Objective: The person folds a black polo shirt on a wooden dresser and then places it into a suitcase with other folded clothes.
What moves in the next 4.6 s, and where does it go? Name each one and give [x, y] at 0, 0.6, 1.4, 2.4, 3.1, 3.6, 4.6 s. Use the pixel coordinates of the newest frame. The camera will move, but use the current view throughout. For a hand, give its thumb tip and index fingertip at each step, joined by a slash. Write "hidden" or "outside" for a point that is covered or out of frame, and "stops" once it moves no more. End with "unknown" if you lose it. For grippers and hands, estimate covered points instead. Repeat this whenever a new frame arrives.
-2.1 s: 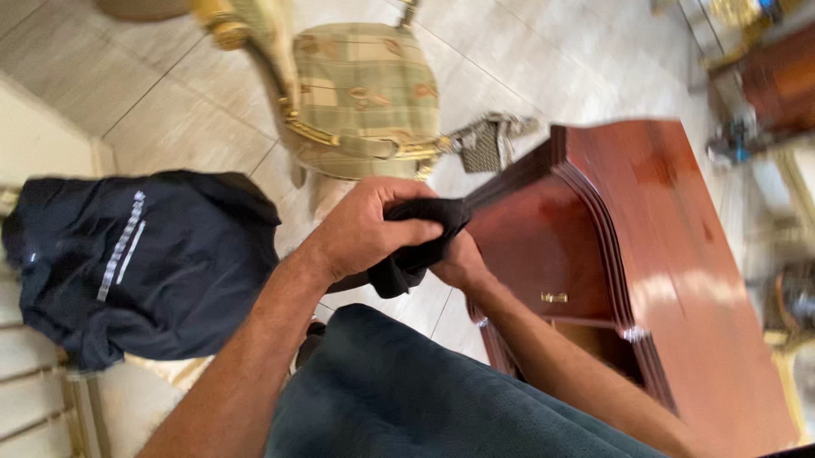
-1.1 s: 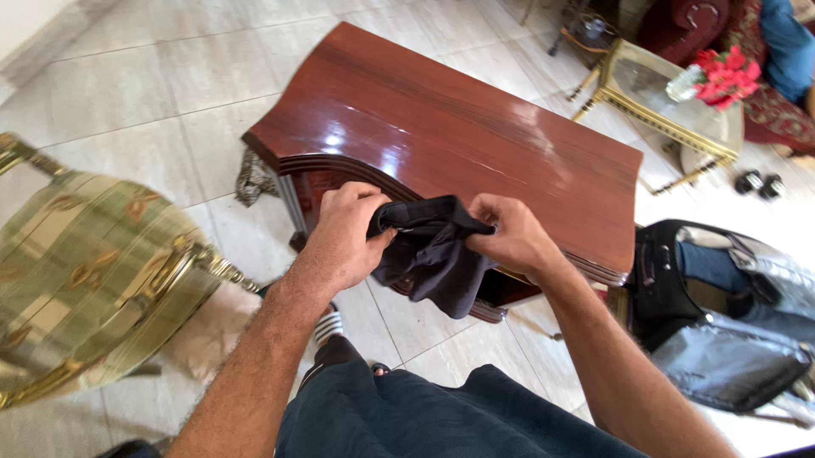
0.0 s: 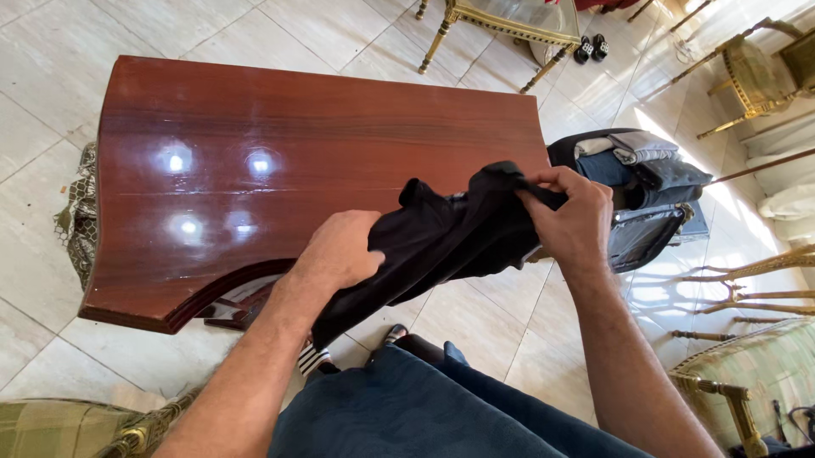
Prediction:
black polo shirt: [433, 244] [460, 160] [427, 173] [429, 168] [413, 169] [418, 167] [398, 177]
left hand: [381, 253]/[381, 223] [386, 100]/[371, 60] [434, 224]/[404, 175] [324, 120]/[299, 131] [296, 96]/[286, 94] [398, 117]/[395, 99] [377, 217]/[338, 186]
right hand: [521, 187]/[534, 172] [556, 84]/[572, 65] [494, 184]/[499, 152] [449, 234]/[436, 203] [442, 237]/[435, 207] [440, 240]/[434, 207] [446, 218]/[434, 203]

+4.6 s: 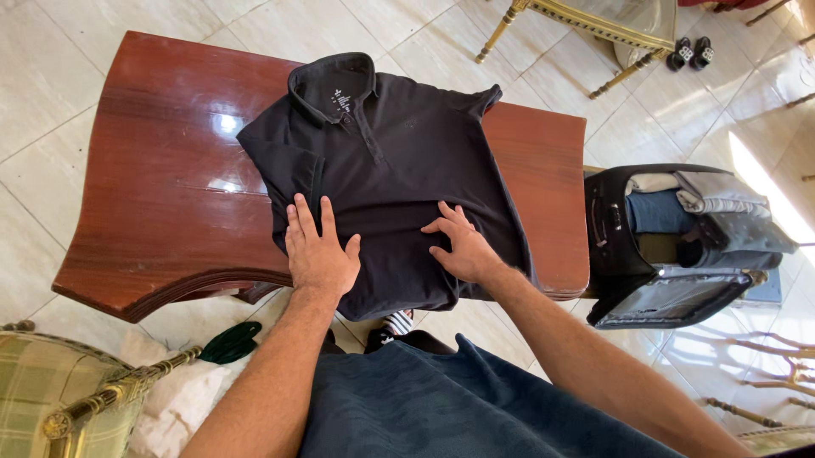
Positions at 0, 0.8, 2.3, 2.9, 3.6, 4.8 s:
black polo shirt: [388, 197] [371, 195] [370, 198] [362, 195] [361, 206] [361, 208]
left hand: [357, 238]/[321, 197] [366, 226]/[332, 182] [453, 152]/[428, 134] [460, 173]/[461, 158] [348, 166]/[333, 128] [361, 153]/[360, 147]
right hand: [432, 252]/[424, 232] [425, 231]/[437, 196] [444, 222]/[447, 185] [439, 243]/[442, 196] [436, 240]/[434, 200] [369, 157]/[374, 157]

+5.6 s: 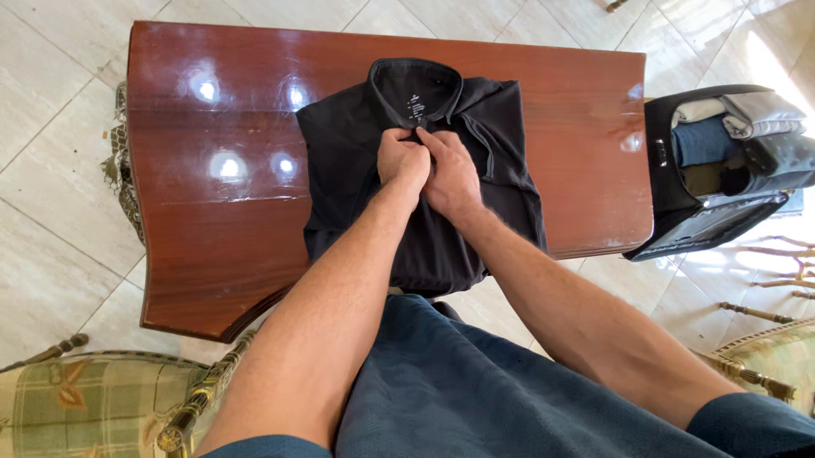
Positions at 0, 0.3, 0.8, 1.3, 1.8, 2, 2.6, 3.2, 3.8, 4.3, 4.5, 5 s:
black polo shirt: [420, 197] [423, 199] [419, 173] [367, 177] [387, 174] [407, 163] [430, 164] [439, 166] [447, 164] stops
left hand: [416, 145]/[410, 134] [442, 186]/[447, 142] [404, 152]/[392, 107] [312, 167]/[262, 137] [325, 183]/[272, 155] [352, 170]/[287, 146] [410, 225]/[376, 188] [456, 247]/[428, 207] [459, 242]/[428, 203] [455, 240]/[425, 200] stops
right hand: [420, 162]/[419, 130] [454, 226]/[474, 183] [476, 203]/[480, 168] [411, 164]/[413, 122] [523, 182]/[531, 157] [534, 154]/[551, 114] [555, 232]/[565, 196] [582, 198]/[586, 188] [591, 145]/[588, 151] [585, 162]/[593, 164] [589, 183]/[592, 180] [590, 205]/[593, 202]

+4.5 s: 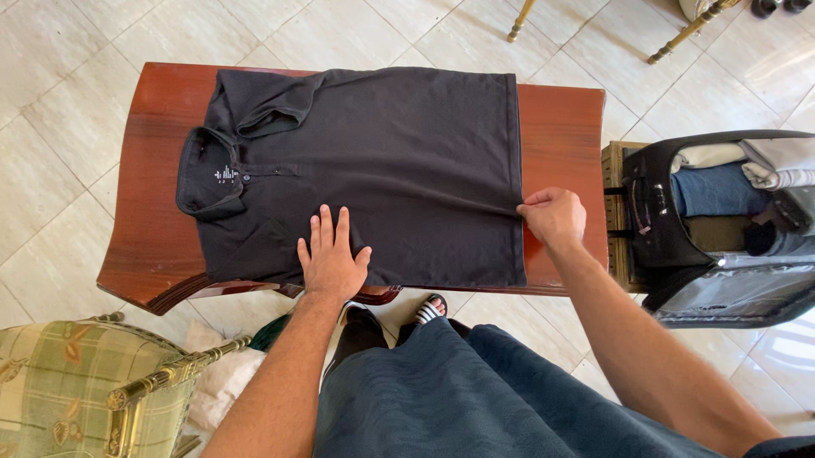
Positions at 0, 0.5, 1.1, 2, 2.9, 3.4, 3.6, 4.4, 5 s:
black polo shirt: [360, 178] [360, 176] [355, 180] [343, 186] [330, 193] [328, 198] [324, 199] [317, 188] [340, 162]
left hand: [367, 251]/[342, 209] [368, 249]/[342, 206] [354, 263]/[329, 222] [241, 287]/[195, 290] [217, 263]/[213, 269] [215, 275]/[217, 274] [217, 275]/[211, 279] [205, 222]/[199, 203] [190, 138]/[198, 142]
right hand: [523, 211]/[529, 209] [515, 232]/[523, 230] [513, 254]/[530, 249] [517, 278]/[527, 287] [527, 290]/[532, 285] [512, 301]/[509, 300] [515, 311]/[520, 302] [529, 231]/[529, 228] [548, 157]/[548, 167]

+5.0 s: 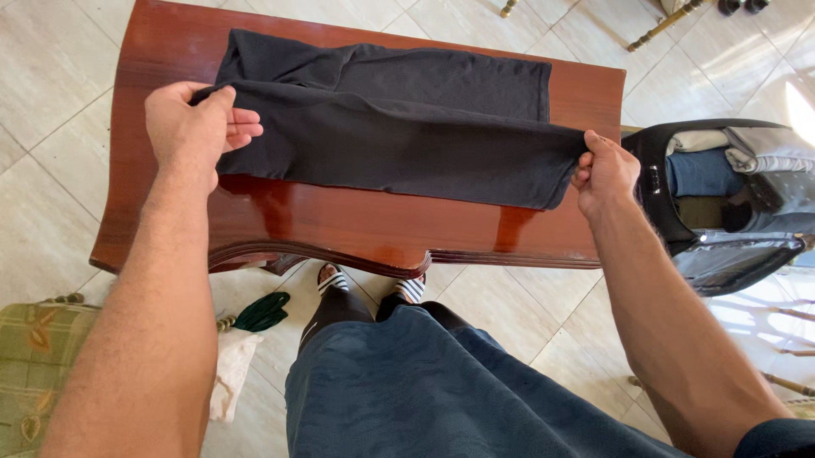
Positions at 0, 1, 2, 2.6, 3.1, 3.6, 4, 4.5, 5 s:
black polo shirt: [388, 127] [375, 89] [385, 164] [400, 176] [404, 172] [382, 170] [338, 178] [335, 173] [339, 170]
left hand: [228, 88]/[233, 95] [295, 50]/[275, 7] [358, 208]/[334, 163] [368, 147]/[362, 114] [341, 117]/[328, 107] [252, 211]/[223, 188] [238, 215]/[217, 187] [210, 187]/[204, 179] [214, 194]/[222, 204]
right hand: [588, 133]/[588, 143] [535, 70]/[549, 53] [493, 197]/[510, 160] [512, 181]/[526, 150] [518, 160]/[538, 123] [461, 129]/[461, 114] [265, 125]/[261, 112] [273, 105]/[276, 102] [255, 110]/[265, 105]

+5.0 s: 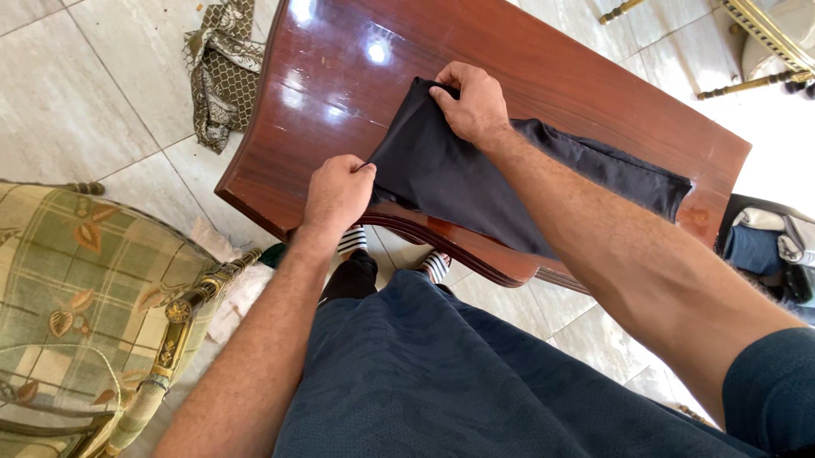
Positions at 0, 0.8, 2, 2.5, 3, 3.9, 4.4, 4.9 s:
black polo shirt: [503, 178] [527, 179] [531, 176] [524, 177] [527, 175] [530, 175] [527, 170] [512, 173]
left hand: [371, 165]/[367, 174] [482, 159]/[483, 104] [487, 154]/[490, 103] [488, 156]/[488, 108] [491, 154]/[492, 105] [488, 153]/[488, 103] [469, 130]/[459, 85] [441, 140]/[433, 86]
right hand: [432, 87]/[440, 83] [512, 152]/[540, 111] [640, 170]/[644, 164] [660, 165]/[664, 171] [688, 194]/[692, 185] [622, 214]/[646, 187] [581, 175]/[607, 143] [489, 152]/[512, 112]

